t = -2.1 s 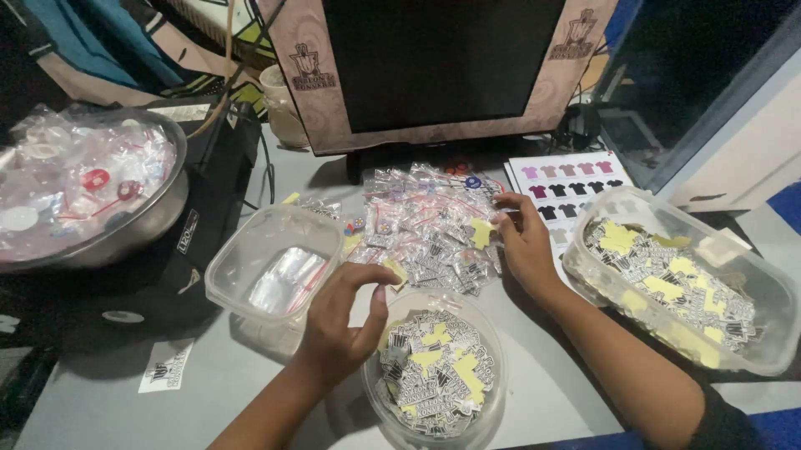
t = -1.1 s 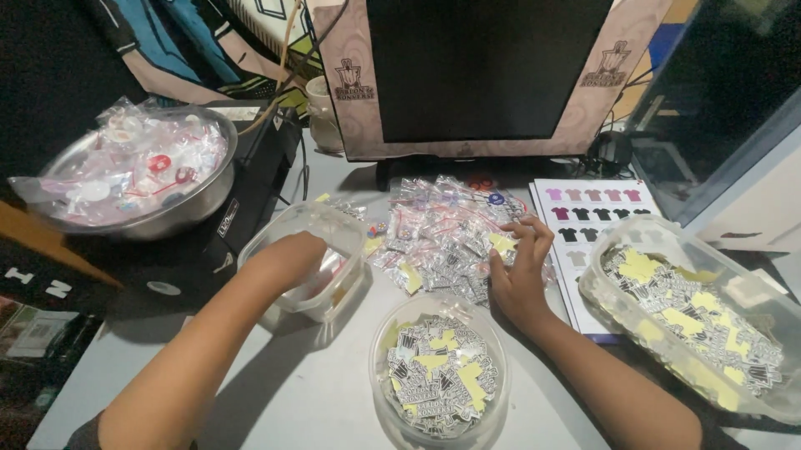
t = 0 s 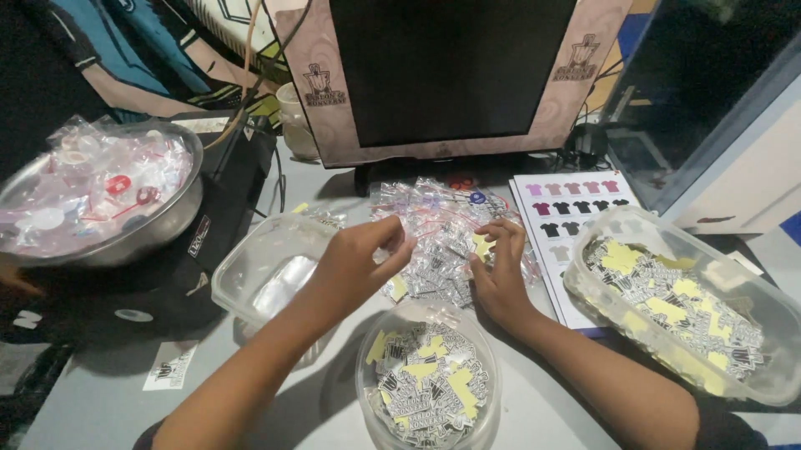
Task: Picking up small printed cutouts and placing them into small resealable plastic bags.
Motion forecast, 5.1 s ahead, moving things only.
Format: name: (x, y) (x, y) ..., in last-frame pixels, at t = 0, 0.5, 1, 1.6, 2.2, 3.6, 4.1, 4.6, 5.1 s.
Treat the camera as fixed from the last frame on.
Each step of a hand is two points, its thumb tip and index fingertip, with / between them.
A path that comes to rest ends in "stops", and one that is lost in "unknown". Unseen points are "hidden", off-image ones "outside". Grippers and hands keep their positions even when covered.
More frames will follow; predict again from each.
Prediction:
small clear zip bag with red seal: (418, 240) (422, 272) (425, 300) (431, 303) (436, 313) (445, 316) (433, 287) (437, 281) (434, 295)
left hand: (415, 245)/(398, 253) (422, 275)/(407, 272) (430, 292)/(417, 294) (429, 293)/(424, 290) (448, 320)/(425, 323) (430, 322)/(418, 330) (423, 279)/(420, 272) (426, 278)/(422, 277) (447, 319)/(438, 266)
right hand: (472, 254)/(478, 236) (476, 252)/(476, 240) (431, 295)/(422, 290) (435, 306)/(436, 306) (439, 312)/(447, 305) (457, 304)/(459, 312) (453, 285)/(467, 279) (463, 280)/(453, 268) (452, 298)/(444, 280)

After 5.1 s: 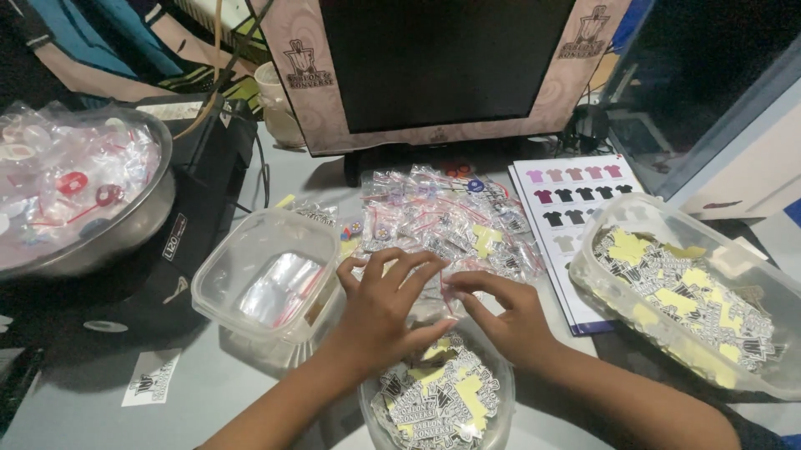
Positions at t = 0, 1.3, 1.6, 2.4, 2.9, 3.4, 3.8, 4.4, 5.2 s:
small clear zip bag with red seal: (438, 297) (374, 282) (378, 284) (378, 287) (376, 293) (382, 297) (383, 294) (389, 297) (398, 303)
black-and-white printed logo cutout: hidden hidden hidden hidden hidden (404, 340) (417, 314) (420, 304) (419, 304)
left hand: (453, 324)/(442, 266) (383, 283)/(381, 255) (391, 292)/(389, 260) (393, 297)/(386, 263) (397, 305)/(392, 270) (401, 306)/(397, 272) (404, 309)/(400, 273) (407, 313)/(402, 275) (414, 318)/(405, 277)
right hand: (457, 300)/(448, 280) (383, 327)/(385, 333) (446, 371)/(448, 369) unknown

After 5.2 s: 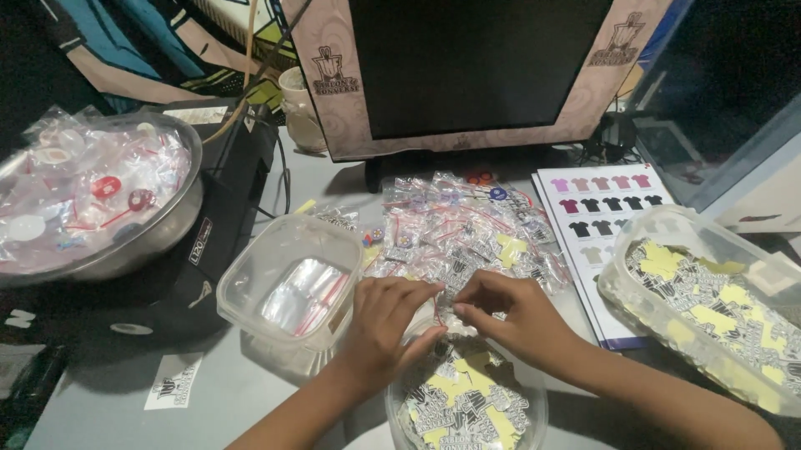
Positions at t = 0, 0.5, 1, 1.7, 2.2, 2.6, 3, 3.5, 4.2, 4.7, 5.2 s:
small clear zip bag with red seal: (429, 312) (433, 314) (435, 314) (432, 316) (439, 329) (435, 325) (438, 323) (425, 312) stops
black-and-white printed logo cutout: (451, 314) (452, 314) (453, 314) (457, 309) (440, 332) (429, 330) (429, 330) hidden hidden hidden hidden
left hand: (445, 328)/(437, 286) (448, 331)/(444, 291) (449, 331)/(443, 293) (453, 339)/(438, 294) (456, 347)/(448, 307) (452, 346)/(443, 306) (455, 345)/(444, 305) (444, 327)/(434, 290) (445, 328)/(434, 289) stops
right hand: (455, 312)/(456, 309) (455, 311)/(455, 310) (452, 308)/(455, 308) (442, 315)/(445, 300) (445, 325)/(445, 319) (441, 324)/(438, 317) (445, 318)/(440, 311) (482, 381)/(478, 372) (464, 300)/(462, 292) (450, 311)/(448, 282) (459, 304)/(456, 278)

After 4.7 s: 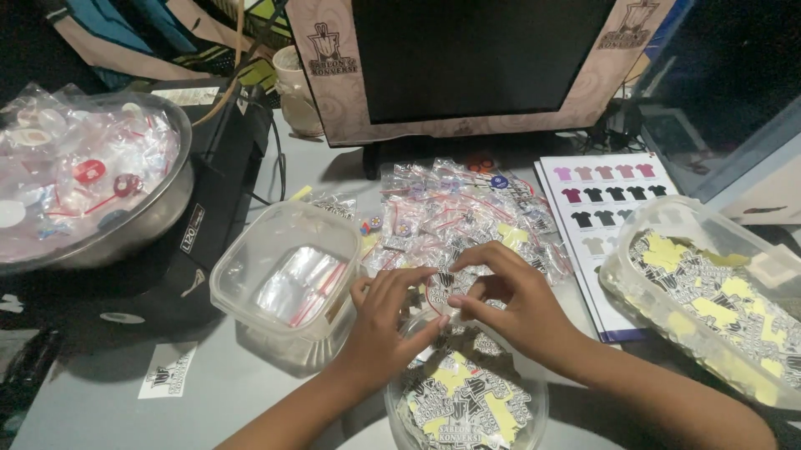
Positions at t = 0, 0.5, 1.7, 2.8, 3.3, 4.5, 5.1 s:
small clear zip bag with red seal: (425, 301) (427, 303) (442, 320) (438, 318) (430, 303) (413, 298) (422, 301)
black-and-white printed logo cutout: (448, 286) (457, 278) (457, 311) (438, 321) (428, 303) (406, 300) (417, 301)
left hand: (445, 321)/(435, 277) (446, 325)/(438, 281) (464, 341)/(448, 295) (460, 335)/(443, 291) (444, 325)/(434, 278) (424, 303)/(425, 283) (432, 306)/(429, 289)
right hand: (451, 303)/(449, 273) (460, 295)/(457, 268) (447, 319)/(447, 315) (447, 314)/(448, 308) (457, 299)/(450, 292) (463, 278)/(460, 279) (453, 290)/(460, 289)

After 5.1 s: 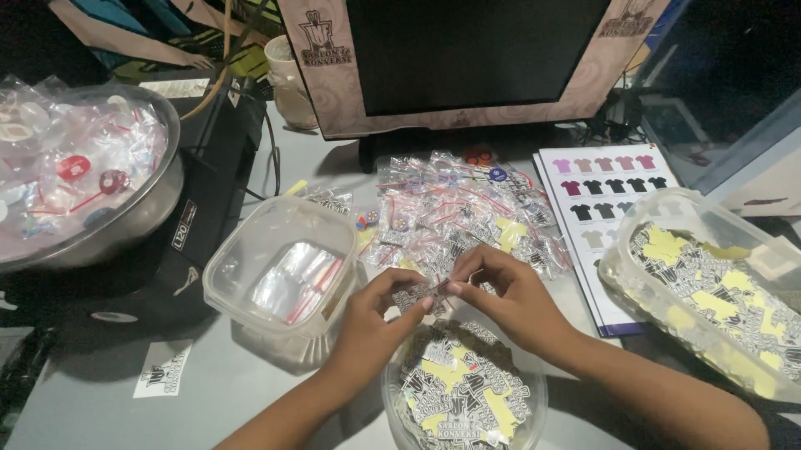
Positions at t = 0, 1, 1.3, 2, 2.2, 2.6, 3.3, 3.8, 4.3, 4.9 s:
small clear zip bag with red seal: (419, 297) (430, 301) (424, 287) (428, 297) (412, 288) (413, 290) (409, 287) (420, 298) (427, 303) (441, 316)
black-and-white printed logo cutout: hidden hidden hidden hidden hidden hidden (440, 328) (447, 291) (446, 301) (443, 317)
left hand: (429, 302)/(427, 285) (435, 308)/(439, 279) (418, 292)/(415, 263) (444, 322)/(430, 277) (432, 308)/(419, 268) (434, 310)/(421, 270) (428, 309)/(419, 269) (441, 320)/(426, 276) (439, 319)/(433, 280) (453, 334)/(446, 293)
right hand: (451, 287)/(457, 285) (449, 301)/(458, 300) (454, 284)/(444, 281) (456, 286)/(441, 287) (442, 335)/(443, 326) (443, 361)/(443, 352) (447, 318)/(446, 322) (448, 299)/(456, 298) (447, 302)/(456, 301) (447, 307)/(455, 307)

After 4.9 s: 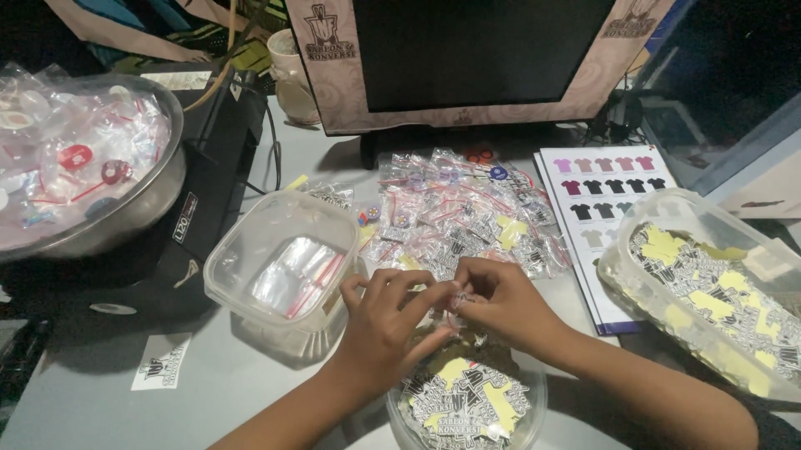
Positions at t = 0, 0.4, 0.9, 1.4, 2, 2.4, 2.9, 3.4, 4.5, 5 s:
small clear zip bag with red seal: (442, 312) (429, 304) (420, 301) (426, 301) (448, 324) (429, 318) (426, 292) (429, 295) (465, 304) hidden
black-and-white printed logo cutout: (444, 314) (425, 302) (415, 300) (420, 301) (449, 329) (436, 321) (427, 290) (426, 292) hidden hidden
left hand: (453, 331)/(447, 290) (439, 318)/(436, 275) (422, 299)/(427, 271) (430, 306)/(432, 276) (441, 311)/(443, 306) (435, 304)/(438, 299) (431, 297)/(433, 278) (428, 298)/(434, 279) outside/(451, 428) unknown
right hand: (448, 304)/(456, 304) (435, 306)/(457, 304) (443, 302)/(452, 301) (443, 303)/(452, 301) (447, 318)/(453, 311) (450, 308)/(450, 310) (452, 287)/(464, 290) (458, 281)/(455, 285) (510, 219)/(513, 192) (470, 232)/(470, 216)

